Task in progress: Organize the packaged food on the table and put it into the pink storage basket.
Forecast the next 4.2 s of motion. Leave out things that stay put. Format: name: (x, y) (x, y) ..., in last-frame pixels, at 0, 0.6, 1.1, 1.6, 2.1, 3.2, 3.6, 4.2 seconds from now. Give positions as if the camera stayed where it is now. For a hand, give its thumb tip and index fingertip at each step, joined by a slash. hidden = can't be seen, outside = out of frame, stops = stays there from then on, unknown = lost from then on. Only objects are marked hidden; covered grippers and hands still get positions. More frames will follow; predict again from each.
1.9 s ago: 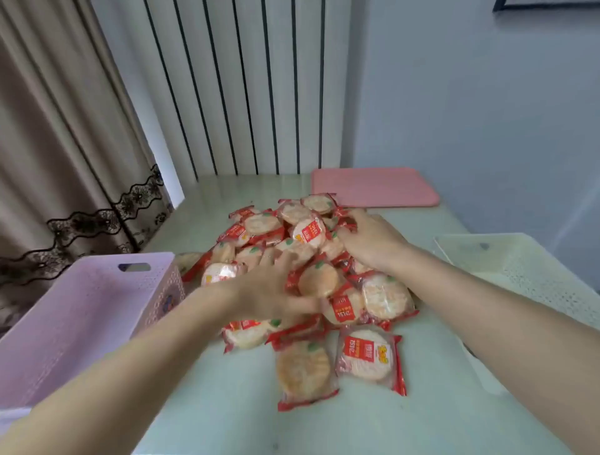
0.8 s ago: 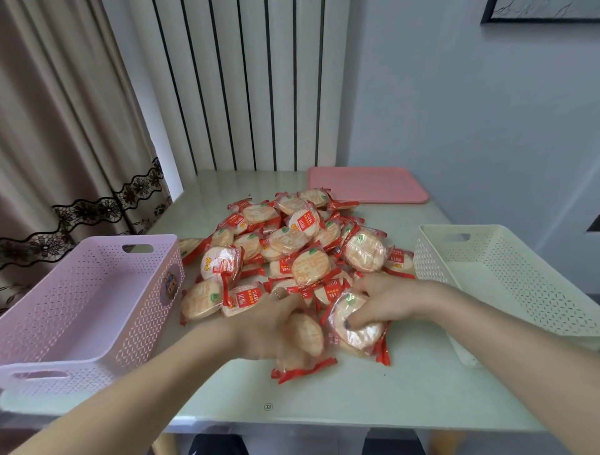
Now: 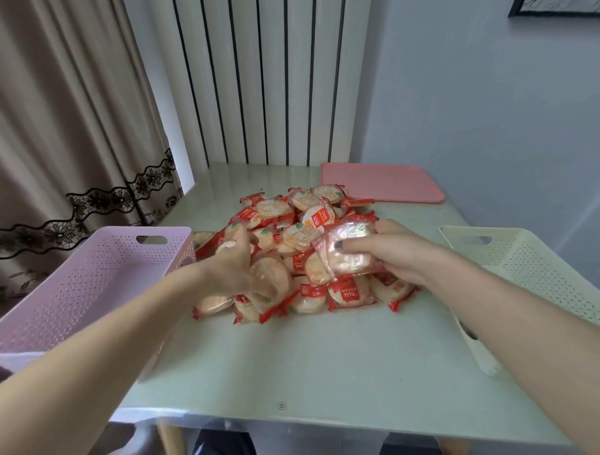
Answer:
stack of golden rice cracker packets: (267, 284) (275, 294) (313, 293) (307, 293) (313, 227) (203, 177) (249, 244) (326, 354)
stack of red-edged rice cracker packets: (347, 249) (341, 253) (364, 276) (364, 273) (379, 242) (293, 197) (125, 237) (119, 284)
left hand: (283, 302)/(257, 238) (278, 309)/(263, 261) (327, 307)/(310, 286) (317, 308)/(312, 282) (331, 235)/(298, 220) (219, 187)/(219, 179) unknown
right hand: (334, 254)/(345, 245) (323, 256)/(341, 240) (342, 274)/(356, 265) (348, 278)/(357, 262) (363, 243)/(369, 242) (288, 190)/(284, 190) (107, 237)/(172, 208) (104, 253)/(157, 234)

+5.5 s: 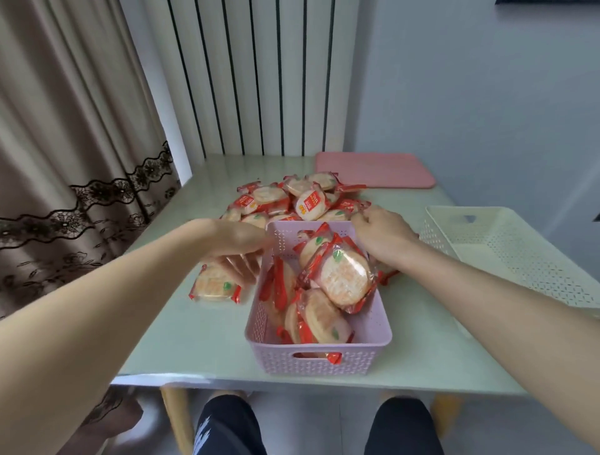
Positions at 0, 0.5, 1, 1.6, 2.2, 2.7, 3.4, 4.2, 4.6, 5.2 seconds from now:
rice cracker packet with red label: hidden (383, 254) (395, 205) (372, 231) (350, 251) (347, 285) stops
rice cracker packet with green mark: (216, 284) (225, 286) (230, 246) (260, 204) (294, 250) (291, 250) (300, 239) (319, 223) (304, 255) (304, 255)
white rice cracker packet: (229, 246) (229, 246) (237, 240) (255, 197) hidden hidden (288, 201) (288, 233) (294, 232) (297, 226)
left hand: (268, 246)/(264, 263) (250, 293)/(216, 286) (233, 249)/(222, 226) (269, 214)/(257, 193) (302, 267)/(296, 214) (299, 239)/(289, 227) (289, 211)/(289, 210) (291, 228)/(292, 204) (294, 237)/(288, 212) (315, 257)/(306, 265)
right hand: (359, 211)/(362, 226) (364, 268)/(380, 250) (398, 208)/(403, 205) (360, 233)/(371, 234) (345, 242)/(334, 227) (324, 238)/(359, 249) (314, 242)/(305, 217) (328, 223)/(315, 207) (312, 231)/(308, 240) (329, 241)/(325, 248)

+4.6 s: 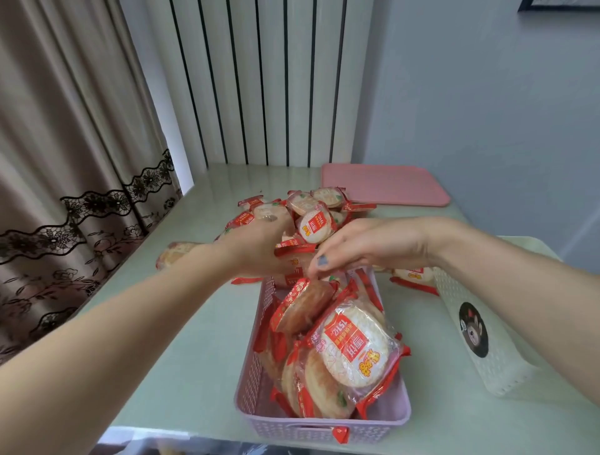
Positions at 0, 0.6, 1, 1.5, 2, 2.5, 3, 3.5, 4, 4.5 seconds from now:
rice cracker packet with green mark: (305, 305) (305, 305) (305, 305) (305, 305) (305, 305) (305, 305) (305, 305) (305, 305) (302, 319) (285, 289)
rice cracker packet with red label: hidden hidden (336, 280) (337, 267) (323, 254) (338, 252) (329, 276) (337, 278) (339, 274) (339, 281)
left hand: (296, 267)/(290, 238) (319, 300)/(309, 306) (317, 276)/(308, 263) (355, 262)/(332, 259) (319, 260)/(323, 240) (307, 297)/(311, 277) (303, 292)/(305, 269) (312, 303)/(313, 278) (314, 299)/(319, 298) (299, 275)/(311, 250)
right hand: (316, 272)/(311, 278) (335, 273)/(330, 278) (340, 263)/(351, 262) (334, 242)/(317, 246) (338, 251)/(322, 226) (348, 245)/(339, 233) (334, 269)/(322, 238) (346, 258)/(340, 249) (348, 253)/(345, 252) (345, 243)/(332, 237)

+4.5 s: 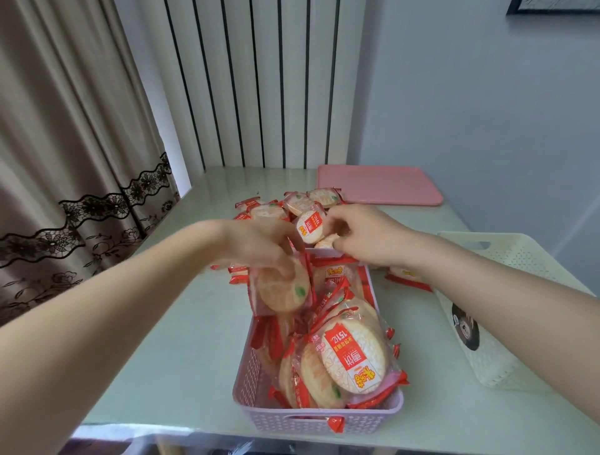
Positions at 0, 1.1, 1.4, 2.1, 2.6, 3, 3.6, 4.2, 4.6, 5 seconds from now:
rice cracker packet with green mark: (280, 284) (288, 247) (287, 267) (290, 292) stops
red-edged rice cracker packet: hidden (328, 301) (328, 301) (327, 276) (325, 237) (324, 258) (330, 249) (333, 279) (332, 280) hidden
left hand: (295, 272)/(307, 249) (285, 239)/(292, 223) (290, 258)/(289, 247) (306, 253)/(298, 241) (310, 248)/(303, 232) (328, 250)/(320, 229) (332, 288)/(330, 304) (303, 281)/(298, 291) (300, 318)/(297, 312) (300, 281)/(299, 282)
right hand: (340, 241)/(327, 236) (323, 254)/(304, 238) (324, 256)/(316, 242) (333, 258)/(325, 253) (350, 246)/(339, 218) (329, 251)/(312, 206) (343, 239)/(325, 225) (329, 267)/(341, 257) (334, 270)/(336, 260) (350, 259)/(332, 267)

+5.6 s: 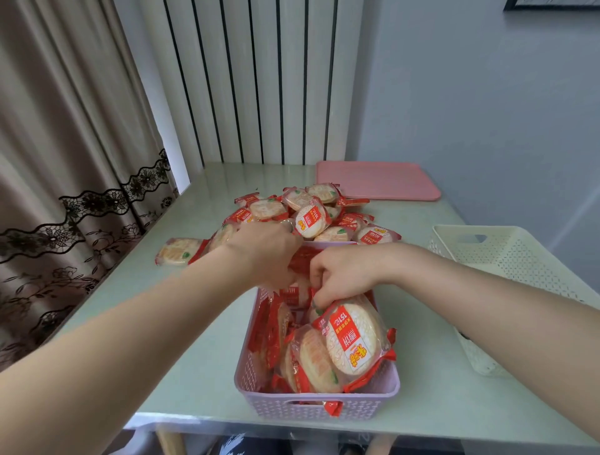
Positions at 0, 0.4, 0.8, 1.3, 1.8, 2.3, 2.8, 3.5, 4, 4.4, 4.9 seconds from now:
rice cracker packet with green mark: (322, 302) (324, 286) (342, 240) (318, 223) (325, 227) (330, 274) (323, 292) (337, 291) stops
clear and red rice cracker packet: hidden hidden hidden hidden hidden (359, 289) (359, 289) (366, 288) (352, 255) (350, 247) (350, 237)
left hand: (298, 266)/(293, 246) (297, 289)/(302, 230) (303, 250)/(294, 217) (310, 238)/(308, 211) (322, 253)/(313, 227) (305, 286)/(305, 239) (324, 284)/(322, 245) (324, 276)/(326, 260) (333, 298)/(335, 245) (325, 286)/(329, 237) (292, 306)/(299, 234)
right hand: (314, 304)/(316, 290) (326, 270)/(315, 265) (353, 219)/(338, 202) (356, 181)/(350, 197) (343, 229)/(343, 216) (334, 259)/(327, 251) (347, 276)/(356, 257) (364, 268)/(359, 265) (375, 251)/(366, 235) (360, 232)/(365, 225) (355, 219)/(346, 206)

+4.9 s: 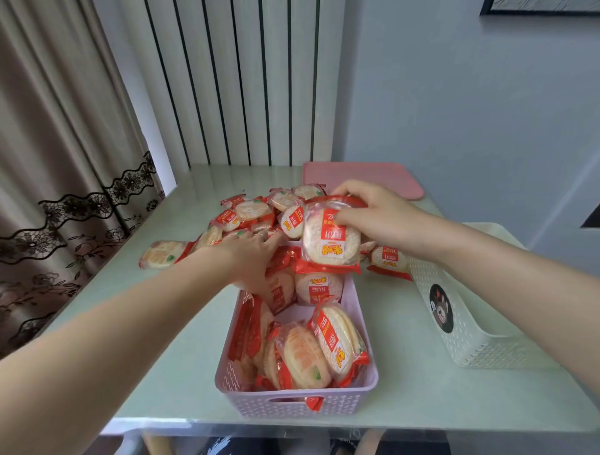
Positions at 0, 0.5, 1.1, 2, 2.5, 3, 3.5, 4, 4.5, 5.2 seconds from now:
clear and red rice cracker packet: (331, 235) (315, 245) (285, 242) (312, 284) (315, 285) (317, 285) (319, 290) stops
golden rice cracker packet: hidden hidden (261, 327) (261, 327) (261, 327) (261, 327) (261, 327) (261, 327) (268, 330) (284, 282)
golden rice cracker packet: hidden hidden (243, 339) (243, 339) (243, 339) (243, 339) (243, 339) (243, 339) (247, 336) (247, 301)
left hand: (277, 306)/(283, 234) (272, 279)/(281, 227) (276, 266)/(273, 241) (279, 285)/(285, 255) (292, 290)/(292, 234) (275, 303)/(292, 233) (272, 300)/(282, 229) (260, 281)/(256, 262) (255, 311)/(253, 307) (237, 263)/(243, 266)
right hand: (335, 218)/(326, 206) (319, 248)/(310, 226) (307, 261)/(309, 233) (321, 275)/(318, 265) (313, 280)/(311, 261) (329, 270)/(314, 258) (318, 263)/(303, 263) (295, 291)/(275, 289) (278, 297)/(267, 295) (299, 253)/(296, 253)

